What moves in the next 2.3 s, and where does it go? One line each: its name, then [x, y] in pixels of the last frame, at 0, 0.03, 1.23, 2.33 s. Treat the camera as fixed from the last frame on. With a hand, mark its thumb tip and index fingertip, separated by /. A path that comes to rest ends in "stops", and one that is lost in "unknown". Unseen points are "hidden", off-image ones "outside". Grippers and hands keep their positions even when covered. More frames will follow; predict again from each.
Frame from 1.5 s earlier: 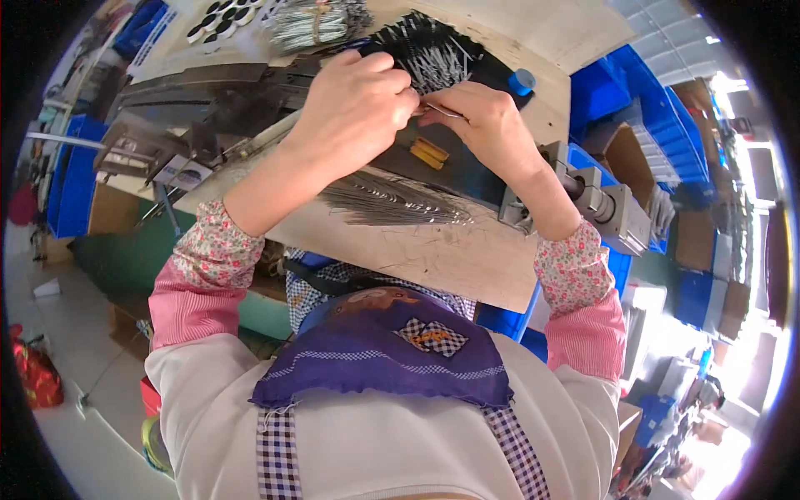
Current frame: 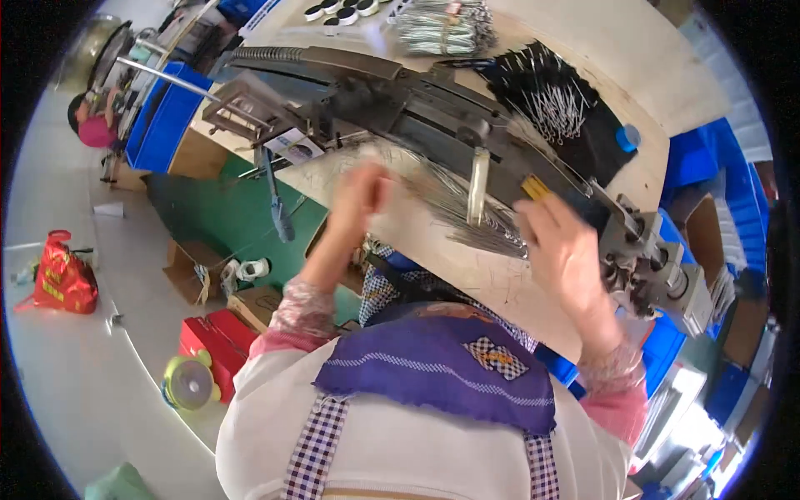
small yellow block: [535, 189] [535, 189] [524, 146] [532, 143]
bunch of thin metal wires: [419, 184] [395, 183] [429, 184] [429, 184]
left hand: [379, 161]/[389, 174] [360, 156]/[374, 169] [535, 150]/[542, 169] [479, 122]/[543, 140]
right hand: [527, 217]/[525, 201] [532, 211]/[533, 196] [546, 152]/[540, 153] [560, 149]/[550, 127]

